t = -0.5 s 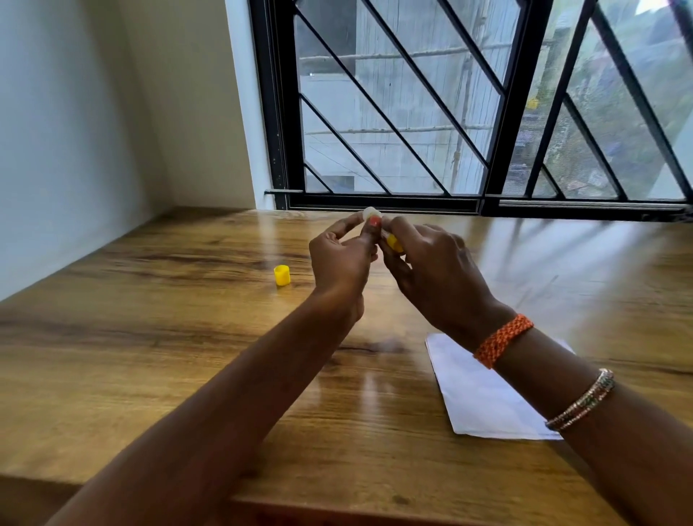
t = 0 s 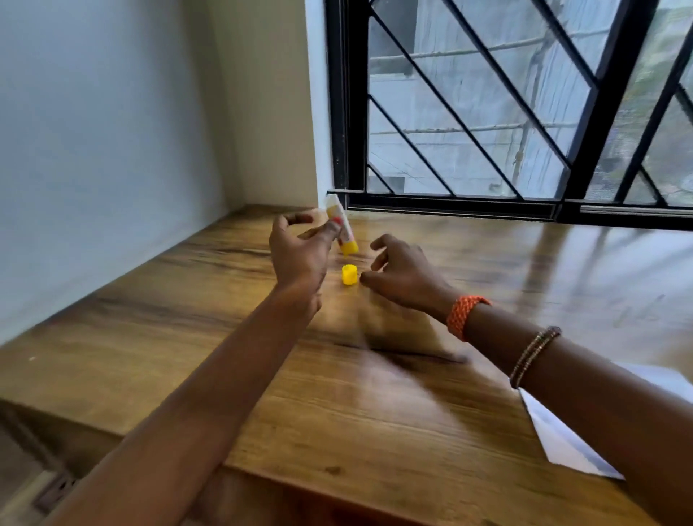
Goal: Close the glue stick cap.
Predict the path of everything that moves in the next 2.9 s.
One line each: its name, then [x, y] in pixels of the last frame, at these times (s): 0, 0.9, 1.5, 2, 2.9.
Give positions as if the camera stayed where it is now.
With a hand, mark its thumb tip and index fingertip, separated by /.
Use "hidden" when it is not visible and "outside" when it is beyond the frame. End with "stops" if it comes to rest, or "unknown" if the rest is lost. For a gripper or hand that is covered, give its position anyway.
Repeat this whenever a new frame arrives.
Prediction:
glue stick with yellow base: [341, 226] [373, 256] [384, 266] [397, 279] [420, 303]
yellow glue stick cap: [350, 274] [399, 252] [402, 264] [406, 276] [423, 267]
white sheet of paper: [579, 432] [579, 432] [579, 432] [579, 432] [582, 381]
left hand: [339, 218]/[316, 215] [375, 266]/[370, 208] [365, 274]/[392, 243] [374, 292]/[395, 270] [421, 298]/[411, 246]
right hand: [359, 274]/[368, 246] [383, 259]/[388, 244] [382, 271]/[402, 264] [387, 281]/[398, 276] [502, 311]/[510, 319]

